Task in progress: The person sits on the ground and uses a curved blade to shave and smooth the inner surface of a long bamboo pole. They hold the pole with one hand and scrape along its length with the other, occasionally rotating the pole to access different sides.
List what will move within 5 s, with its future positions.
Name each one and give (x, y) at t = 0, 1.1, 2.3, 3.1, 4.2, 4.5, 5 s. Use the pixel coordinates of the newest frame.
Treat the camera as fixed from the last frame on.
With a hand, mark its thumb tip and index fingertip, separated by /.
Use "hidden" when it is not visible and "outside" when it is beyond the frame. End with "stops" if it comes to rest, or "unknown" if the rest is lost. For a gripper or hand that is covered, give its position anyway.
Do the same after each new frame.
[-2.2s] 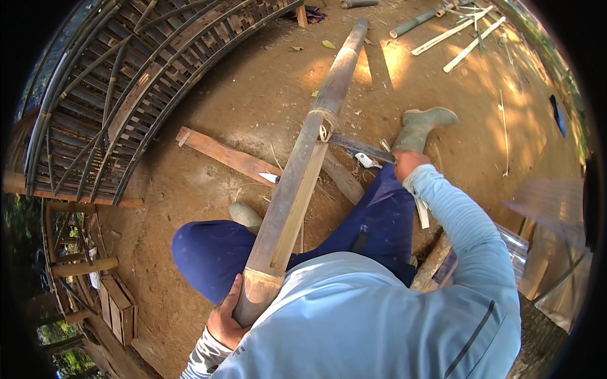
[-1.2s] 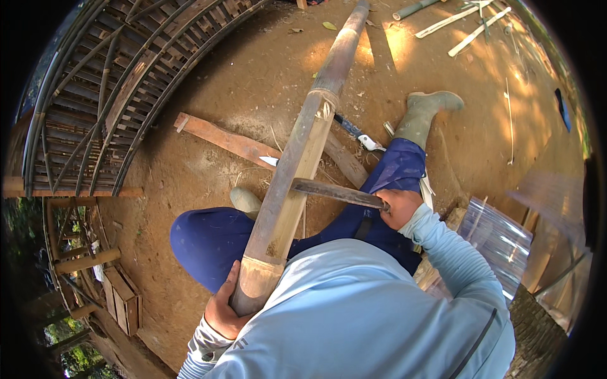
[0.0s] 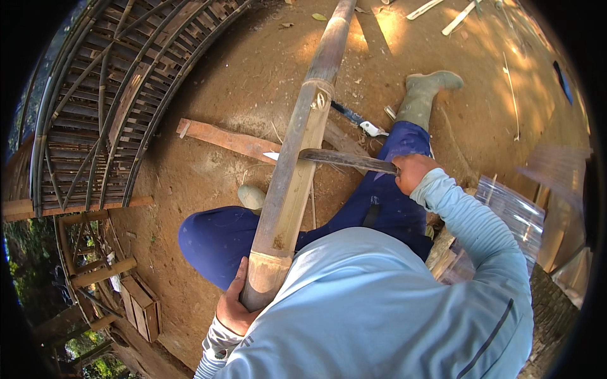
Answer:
long bamboo pole with a cut-out slot: (305, 135) (305, 134) (296, 139) (238, 141) (236, 142) (231, 142) (228, 146)
machete with a wooden handle: (360, 162) (360, 151) (363, 125) (323, 112) (328, 112) (349, 134) (333, 109)
left hand: (281, 306)/(245, 257) (278, 305)/(249, 258) (264, 328)/(235, 271) (164, 300)/(175, 257) (164, 298)/(174, 257) (154, 291)/(158, 261) (197, 284)/(152, 256)
right hand: (398, 179)/(395, 174) (398, 163)/(397, 156) (395, 151)/(391, 140) (358, 143)/(349, 111) (359, 143)/(357, 121) (376, 163)/(375, 150) (354, 161)/(352, 152)

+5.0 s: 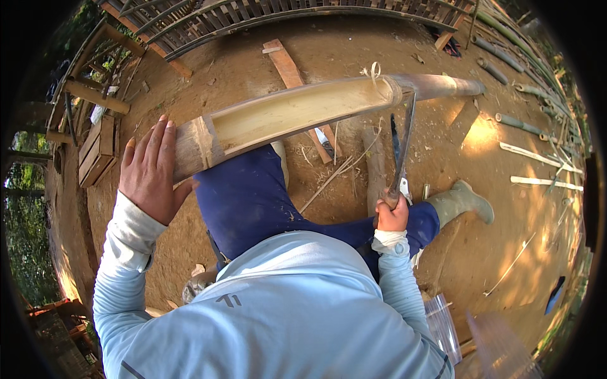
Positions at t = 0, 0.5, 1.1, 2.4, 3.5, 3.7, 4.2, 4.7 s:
long bamboo pole with a cut-out slot: (327, 100) (325, 91) (326, 92) (328, 113) (320, 114) (321, 111) (337, 108) (346, 108)
machete with a wooden handle: (403, 152) (397, 166) (401, 170) (423, 157) (424, 146) (423, 144) (415, 149) (408, 165)
left hand: (183, 179)/(171, 119) (174, 171)/(179, 106) (176, 170)/(180, 105) (177, 196)/(185, 133) (178, 209)/(192, 143) (177, 206)/(192, 141) (181, 202)/(195, 135) (181, 206)/(191, 136)
right hand: (381, 200)/(385, 192) (372, 212)/(374, 200) (374, 208)/(378, 199) (442, 208)/(447, 189) (457, 193)/(448, 154) (455, 193)/(445, 153) (431, 191)/(430, 156) (421, 223)/(428, 192)

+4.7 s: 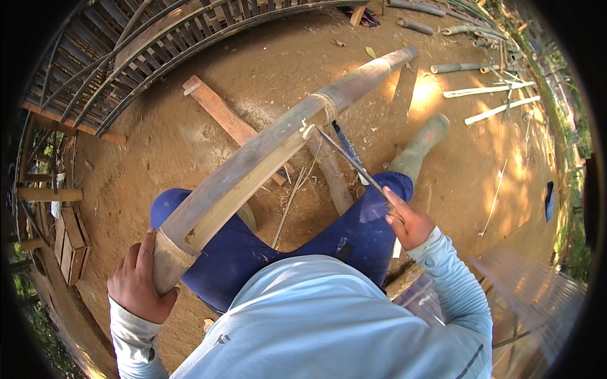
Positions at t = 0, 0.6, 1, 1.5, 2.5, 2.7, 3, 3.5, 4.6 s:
machete with a wooden handle: (360, 171) (320, 160) (312, 179) stops
small carving knife: (283, 171) (283, 171) (283, 171) (288, 162) (305, 134) (328, 146) (338, 179) (319, 142) (304, 154)
left hand: (169, 294)/(147, 230) (163, 294)/(142, 227) (165, 300)/(140, 235) (171, 307)/(139, 246) (173, 289)/(147, 227) stops
right hand: (391, 217)/(389, 187) (326, 192)/(319, 171) (292, 188)/(289, 179) (272, 178)/(270, 171) (314, 142)/(311, 125) (326, 147)/(328, 139) (332, 185)/(337, 175) (301, 139)/(307, 131) (288, 155)/(301, 139)

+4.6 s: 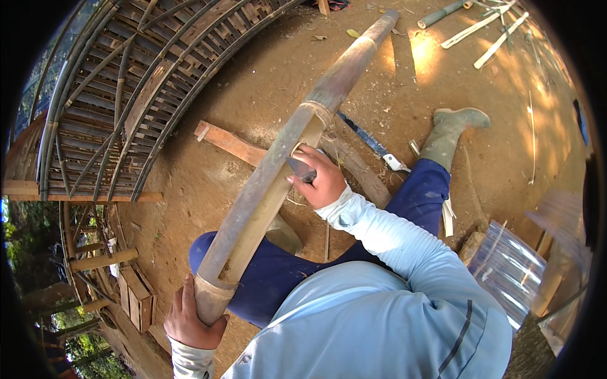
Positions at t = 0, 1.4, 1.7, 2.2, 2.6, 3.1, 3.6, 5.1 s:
long bamboo pole with a cut-out slot: (286, 153) (282, 160) (281, 163) (286, 164) (280, 163) (277, 167) (278, 168) (279, 180)
small carving knife: (303, 171) (340, 131) (339, 133) (344, 141) (336, 145) (364, 182) (347, 200) (303, 168)
left hand: (221, 319)/(185, 275) (223, 321)/(188, 277) (221, 323)/(189, 277) (220, 328)/(189, 280) (220, 323)/(187, 275) (220, 322)/(187, 275) (215, 320)/(185, 275) (250, 351)/(210, 305)
right hand: (292, 176)/(300, 156) (362, 153)/(341, 132) (360, 150)/(340, 131) (357, 149)/(339, 130) (358, 161)/(339, 139) (356, 191)/(359, 176) (347, 207)/(346, 200) (281, 183)/(285, 175)

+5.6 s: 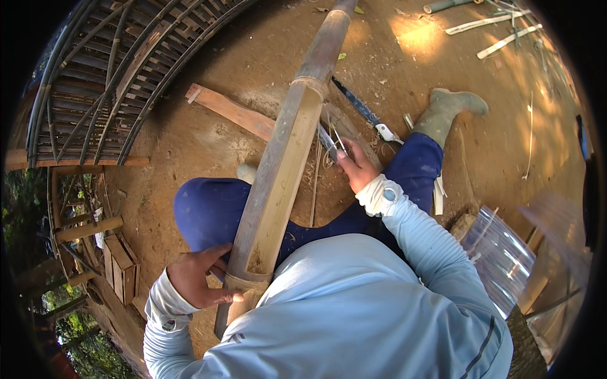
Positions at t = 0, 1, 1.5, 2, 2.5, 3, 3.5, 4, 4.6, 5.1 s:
small carving knife: (340, 144) (317, 188) (308, 195) (297, 187) (294, 185) (294, 182) (291, 191) (295, 182) (296, 169) (297, 167)
left hand: (240, 299)/(226, 235) (303, 172)/(276, 149) (293, 178)/(274, 145) (289, 180)/(268, 144) stops
right hand: (335, 156)/(338, 144) (335, 202)/(328, 186) (325, 205)/(318, 194) (307, 197)/(304, 190) (309, 197)/(308, 188) (303, 194)/(304, 187) (303, 197)/(301, 190) (304, 195)/(302, 187) (304, 182)/(305, 173) (305, 175)/(308, 167)

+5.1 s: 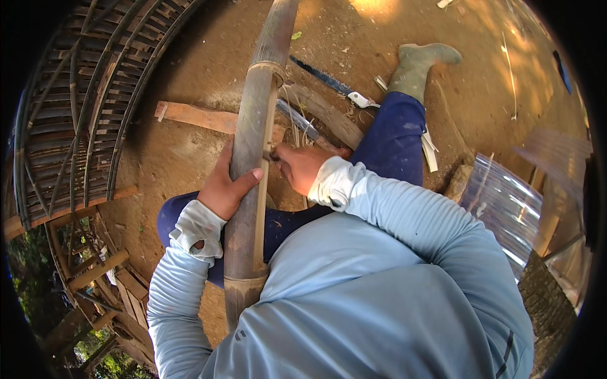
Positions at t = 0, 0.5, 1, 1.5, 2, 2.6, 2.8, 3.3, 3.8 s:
small carving knife: (270, 156) (271, 146) (276, 129) (272, 141) (272, 136) (273, 123) (278, 99) (279, 94) (279, 106)
right hand: (281, 162)/(282, 154) (286, 151)/(284, 144) (284, 144)/(285, 137) (280, 143)/(283, 138) (280, 134)/(283, 131) (280, 122)/(282, 117) (282, 109)/(285, 106) (282, 102)/(285, 98) (285, 113)/(289, 100)

